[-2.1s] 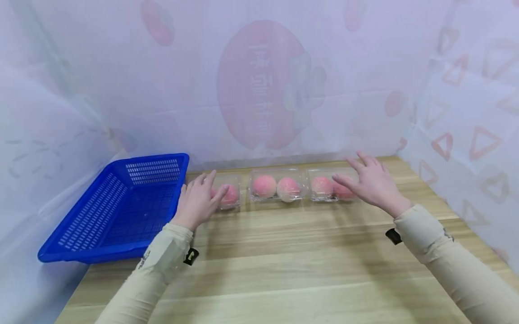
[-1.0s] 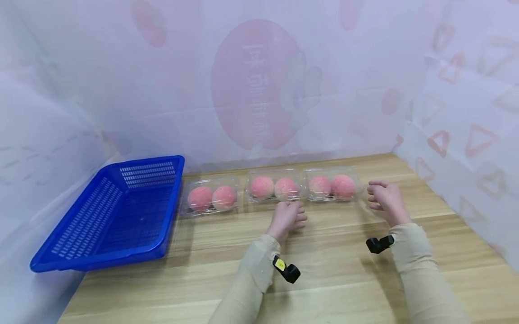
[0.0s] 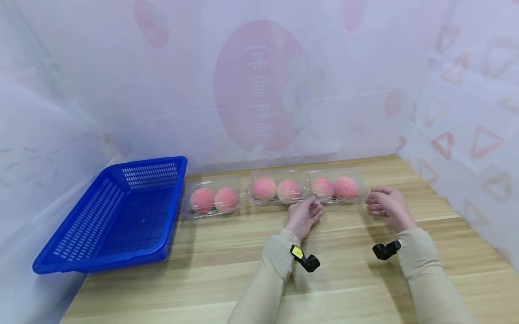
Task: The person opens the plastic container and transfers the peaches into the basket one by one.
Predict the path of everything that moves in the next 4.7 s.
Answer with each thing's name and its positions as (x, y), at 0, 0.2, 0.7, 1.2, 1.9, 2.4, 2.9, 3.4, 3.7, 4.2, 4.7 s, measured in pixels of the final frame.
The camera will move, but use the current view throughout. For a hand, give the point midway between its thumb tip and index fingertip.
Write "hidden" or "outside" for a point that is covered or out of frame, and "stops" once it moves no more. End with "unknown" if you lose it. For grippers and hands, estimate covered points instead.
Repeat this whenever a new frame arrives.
clear plastic clamshell container: (336, 186) (336, 186) (335, 187) (337, 189) (341, 191) (337, 184) (310, 187) (293, 197) (285, 210) (281, 224) (282, 229)
pink and yellow peach: (323, 188) (323, 188) (322, 189) (324, 191) (329, 194) (322, 185) (295, 190) (277, 201) (269, 213) (264, 226) (266, 231)
pink peach: (346, 188) (346, 188) (346, 189) (347, 190) (353, 193) (349, 184) (322, 188) (306, 198) (300, 209) (294, 224) (294, 229)
left hand: (309, 197) (309, 197) (312, 201) (313, 203) (319, 207) (308, 200) (278, 205) (258, 217) (250, 230) (243, 244) (246, 248)
right hand: (361, 192) (359, 193) (357, 196) (358, 195) (365, 195) (361, 188) (336, 193) (320, 206) (314, 218) (307, 234) (308, 237)

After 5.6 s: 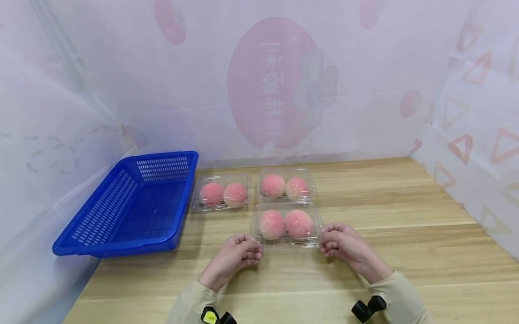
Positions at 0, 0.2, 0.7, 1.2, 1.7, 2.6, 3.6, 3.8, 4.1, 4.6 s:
left hand: (253, 243) (252, 243) (252, 243) (248, 240) (254, 220) (281, 233) stops
right hand: (313, 237) (312, 238) (312, 237) (312, 234) (304, 251) (291, 249) (288, 244) stops

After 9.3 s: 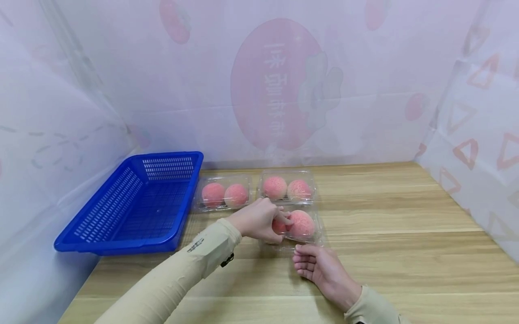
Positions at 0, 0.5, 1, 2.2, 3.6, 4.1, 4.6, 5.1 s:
left hand: (279, 229) (279, 229) (279, 229) (277, 223) (275, 223) (276, 225) (277, 225) (277, 215)
right hand: (288, 248) (288, 248) (288, 249) (290, 249) (305, 244) stops

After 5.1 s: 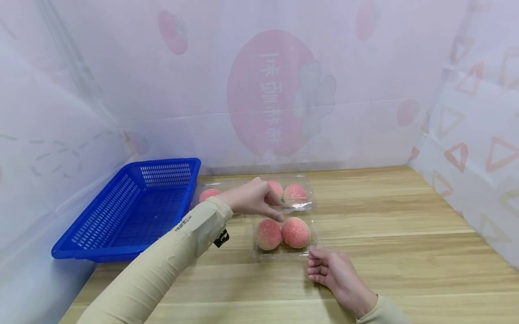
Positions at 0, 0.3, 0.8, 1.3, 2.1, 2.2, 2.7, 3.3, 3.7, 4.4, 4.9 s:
left hand: (273, 219) (273, 203) (265, 185) (273, 214) (271, 228) (271, 228) (271, 238) (272, 239) (272, 238) (273, 228) (268, 224)

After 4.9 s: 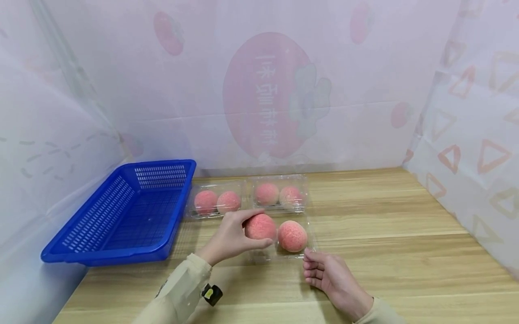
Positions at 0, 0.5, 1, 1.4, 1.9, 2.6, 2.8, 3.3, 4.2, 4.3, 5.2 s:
pink and yellow peach: (260, 229) (234, 223) (175, 219) (148, 216) (142, 214) (152, 215) (151, 217) (151, 221) hidden hidden (150, 239)
left hand: (264, 226) (231, 215) (169, 209) (139, 207) (133, 206) (144, 204) (145, 205) (148, 211) (155, 220) (155, 219) (207, 211)

